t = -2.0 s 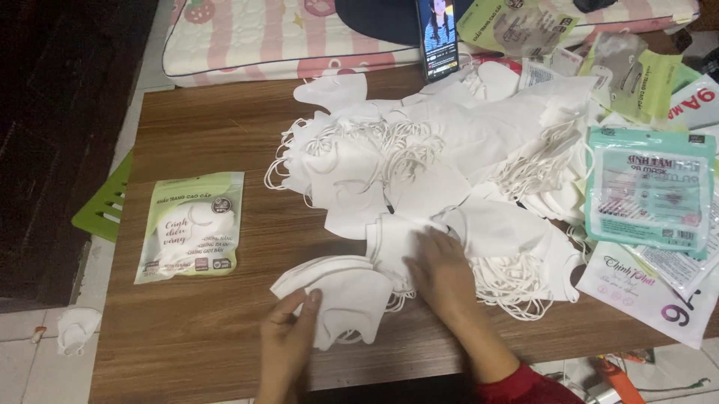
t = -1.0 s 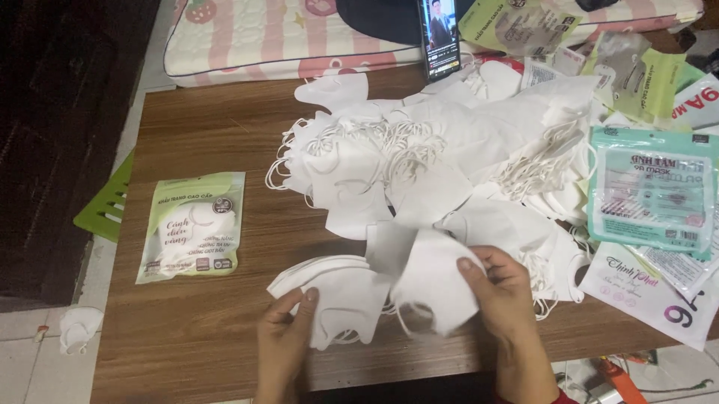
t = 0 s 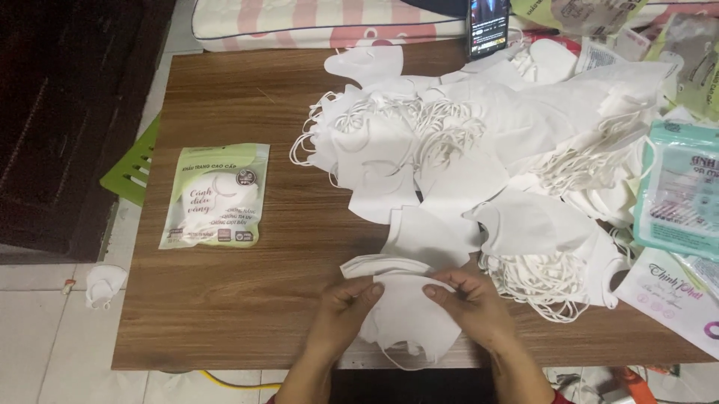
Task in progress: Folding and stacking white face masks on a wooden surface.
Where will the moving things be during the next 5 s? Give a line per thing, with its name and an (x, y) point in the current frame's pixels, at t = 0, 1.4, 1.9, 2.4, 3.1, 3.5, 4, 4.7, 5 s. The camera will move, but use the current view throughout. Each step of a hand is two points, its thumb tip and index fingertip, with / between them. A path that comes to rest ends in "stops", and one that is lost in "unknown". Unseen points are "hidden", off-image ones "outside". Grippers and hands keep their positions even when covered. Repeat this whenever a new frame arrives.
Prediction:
stack of white face masks: (393, 301) (386, 295) (390, 301) (345, 279) (347, 283) (375, 289) (384, 289) (401, 302) (388, 294)
white face mask: (433, 236) (433, 236) (433, 236) (423, 239) (448, 251) (516, 235) (459, 292) (418, 308) hidden
left hand: (377, 292)/(382, 289) (361, 281)/(359, 273) (371, 290)/(373, 281) (317, 280)/(315, 269) (317, 281)/(317, 271) (345, 282)/(345, 272) (372, 281)/(370, 274) (382, 289)/(382, 281) (365, 284)/(362, 277)
right hand: (429, 293)/(427, 284) (436, 283)/(434, 277) (421, 289)/(418, 278) (426, 248)/(441, 221) (474, 252)/(477, 234) (548, 234)/(558, 229) (490, 273)/(493, 263) (440, 288)/(440, 285) (446, 269)/(445, 258)

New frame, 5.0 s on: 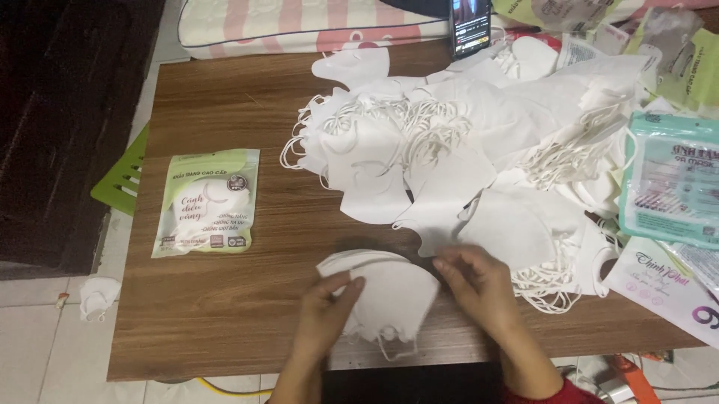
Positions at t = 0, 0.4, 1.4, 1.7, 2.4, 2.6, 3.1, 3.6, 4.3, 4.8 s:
stack of white face masks: (382, 295) (365, 293) (395, 296) (396, 295) (397, 299) (397, 298) (403, 301) (403, 305) (433, 253) (437, 269)
white face mask: (511, 227) (502, 227) (509, 234) (505, 234) (507, 240) (505, 255) (425, 310) (419, 313) hidden hidden
white face mask: hidden hidden hidden hidden hidden hidden (515, 237) (515, 237) (515, 232) (480, 296)
left hand: (359, 286)/(356, 280) (333, 288)/(332, 280) (366, 284)/(366, 276) (366, 286)/(364, 277) (369, 288)/(365, 283) (370, 287)/(367, 279) (384, 289)/(388, 279) (388, 296)/(384, 286) (414, 245)/(414, 238) (414, 253)/(421, 243)
right hand: (438, 268)/(436, 257) (491, 228)/(521, 197) (516, 224)/(533, 214) (508, 236)/(524, 218) (527, 229)/(529, 219) (523, 245)/(525, 235) (431, 282)/(429, 277) (423, 287)/(421, 283) (529, 226)/(536, 215) (500, 276)/(495, 265)

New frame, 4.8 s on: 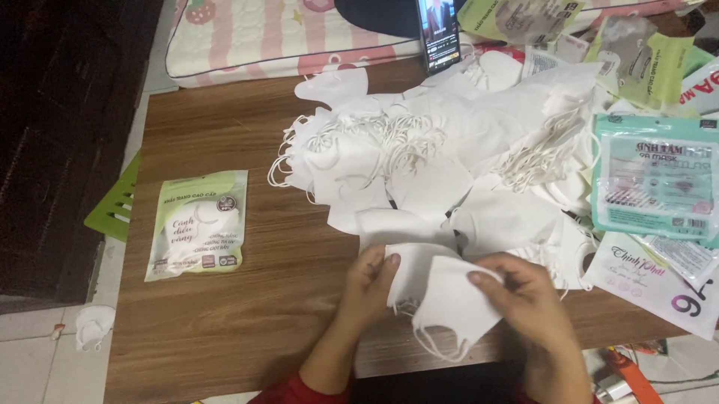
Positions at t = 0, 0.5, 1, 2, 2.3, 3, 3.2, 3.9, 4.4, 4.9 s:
stack of white face masks: (418, 275) (419, 304) (412, 304) (395, 295) (388, 294) (391, 311) (371, 304) (345, 303) (352, 305) (378, 310)
white face mask: (458, 299) (427, 304) (416, 304) hidden hidden hidden hidden hidden hidden hidden
white face mask: (508, 219) (508, 219) (508, 219) (494, 225) (469, 266) (397, 312) hidden hidden hidden hidden
white face mask: hidden hidden hidden hidden hidden hidden hidden (394, 234) (427, 253) (388, 303)
left hand: (395, 261)/(401, 251) (391, 283)/(399, 269) (388, 290)/(395, 274) (372, 293)/(377, 279) (364, 288)/(371, 276) (366, 293)/(376, 288) (340, 294)/(347, 291) (305, 292)/(312, 286) (319, 293)/(325, 290) (339, 294)/(352, 291)
right hand: (477, 279)/(472, 268) (437, 284)/(435, 278) (423, 290)/(428, 269) (504, 226)/(517, 201) (494, 262)/(496, 243) (411, 300)/(409, 287) (414, 275)/(413, 267) (404, 248)/(412, 225) (449, 254)/(451, 241) (406, 296)/(407, 290)

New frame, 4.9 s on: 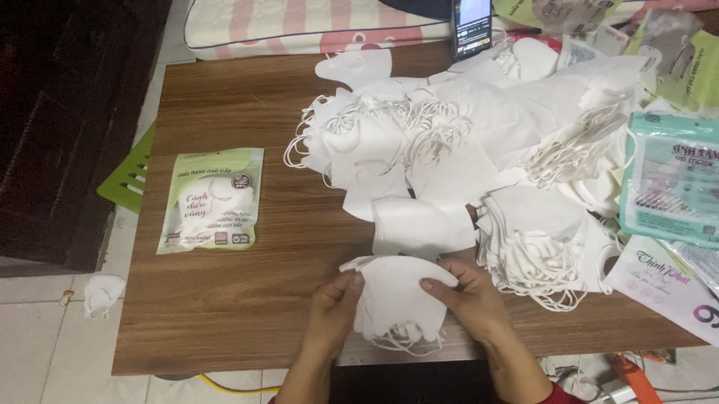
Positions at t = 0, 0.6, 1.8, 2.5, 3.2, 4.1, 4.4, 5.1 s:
stack of white face masks: (395, 299) (397, 300) (364, 285) (393, 295) (364, 282) (386, 293) (391, 292) (405, 296)
small bunch of white face masks: (422, 227) (422, 227) (422, 227) (422, 227) (416, 229) (464, 211) (459, 207) (459, 207)
white face mask: hidden hidden (419, 224) (402, 288) hidden hidden hidden hidden
white face mask: hidden hidden hidden hidden hidden hidden (467, 207) (421, 288)
left hand: (357, 280)/(370, 278) (364, 286)/(375, 282) (327, 277)/(335, 270) (357, 278)/(365, 273) (333, 281)/(338, 271) (350, 280)/(355, 272) (357, 278)/(363, 270) (374, 275)/(382, 269)
right hand: (426, 286)/(426, 280) (421, 290)/(422, 283) (441, 228)/(445, 209) (424, 279)/(425, 275) (422, 243)/(432, 221) (481, 213)/(492, 192) (491, 213)/(498, 204) (451, 273)/(453, 267)

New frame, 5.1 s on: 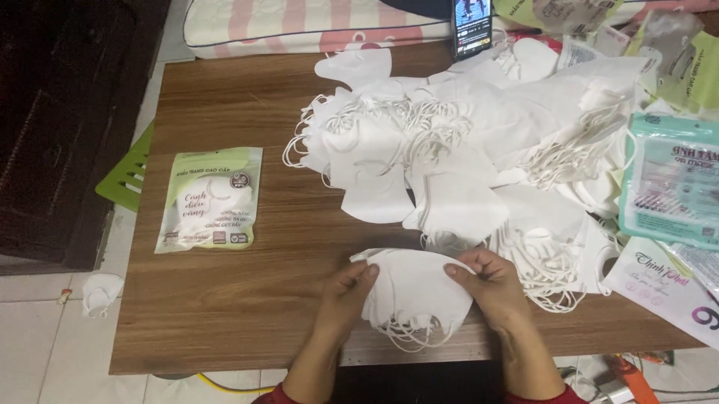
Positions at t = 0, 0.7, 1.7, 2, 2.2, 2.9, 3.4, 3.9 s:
white face mask: hidden hidden (480, 219) (426, 279) (416, 284) hidden hidden hidden
white face mask: hidden hidden hidden hidden hidden hidden (468, 207) (477, 219)
right hand: (450, 271)/(453, 265) (448, 260)/(450, 253) (513, 225)/(520, 213) (456, 268)/(457, 261) (444, 274)/(443, 269) (448, 264)/(448, 253) (477, 220)/(489, 199) (497, 220)/(507, 208)

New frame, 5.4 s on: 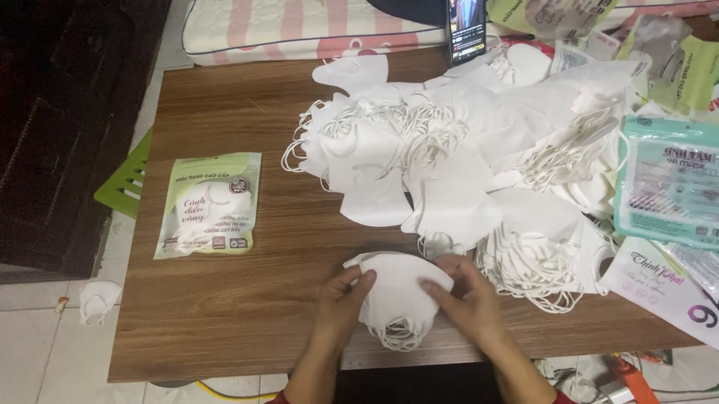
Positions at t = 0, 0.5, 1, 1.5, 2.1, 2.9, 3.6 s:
white face mask: hidden (466, 208) (467, 210) (462, 211) (418, 275) (403, 283) hidden
right hand: (430, 286)/(436, 262) (472, 229)/(492, 192) (476, 224)/(490, 203) (481, 226)/(491, 215) (448, 273)/(453, 268) (426, 287)/(439, 263) (454, 240)/(461, 213)

